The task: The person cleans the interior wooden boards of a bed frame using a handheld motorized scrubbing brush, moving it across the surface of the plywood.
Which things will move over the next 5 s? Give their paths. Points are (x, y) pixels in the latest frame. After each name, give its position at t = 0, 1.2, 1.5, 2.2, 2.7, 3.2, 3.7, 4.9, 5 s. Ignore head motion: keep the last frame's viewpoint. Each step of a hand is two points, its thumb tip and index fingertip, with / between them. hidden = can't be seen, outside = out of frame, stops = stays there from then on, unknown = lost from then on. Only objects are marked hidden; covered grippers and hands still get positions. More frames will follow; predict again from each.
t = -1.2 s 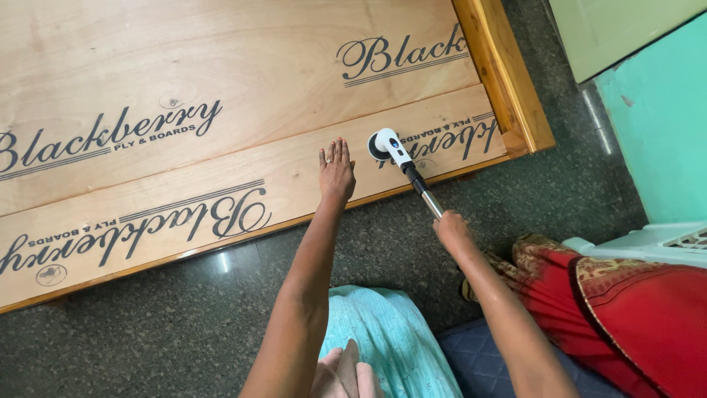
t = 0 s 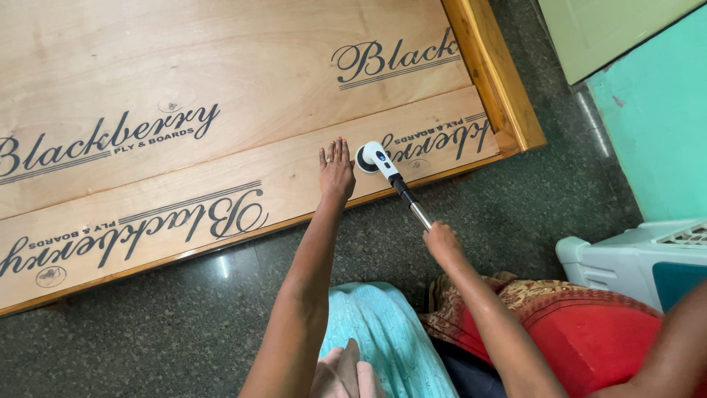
white long-handled electric scrubber: (402, 190) (420, 188) (417, 176) (422, 154) (434, 151) (446, 144) (458, 136) (494, 126) (495, 128)
left hand: (352, 161)/(343, 140) (366, 152)/(357, 130) (370, 147)/(362, 125) (366, 141)/(359, 119) (369, 138)/(362, 118) (376, 136)/(369, 115) (383, 133)/(376, 112) (393, 134)/(386, 115) (394, 134)/(386, 114)
right hand: (425, 232)/(436, 230) (439, 230)/(449, 233) (434, 219)/(443, 221) (433, 193)/(443, 197) (441, 191)/(452, 195) (452, 181)/(461, 187) (463, 172)/(470, 180) (496, 161)/(502, 171) (497, 162)/(502, 172)

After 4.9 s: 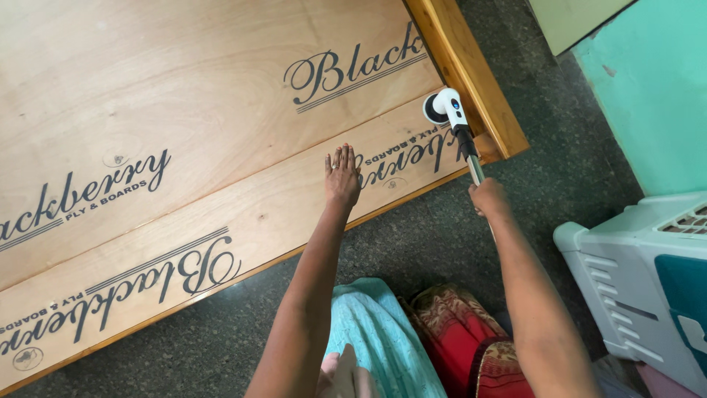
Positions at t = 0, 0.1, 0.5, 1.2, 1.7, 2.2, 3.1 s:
white long-handled electric scrubber: (467, 147) (469, 149) (472, 157) (465, 171) (451, 176) (434, 186) (420, 192)
right hand: (472, 185)/(480, 194) (473, 186)/(480, 195) (474, 195)/(482, 202) (467, 208)/(476, 214) (456, 214)/(463, 220) (442, 225)/(451, 230) (431, 234)/(441, 237)

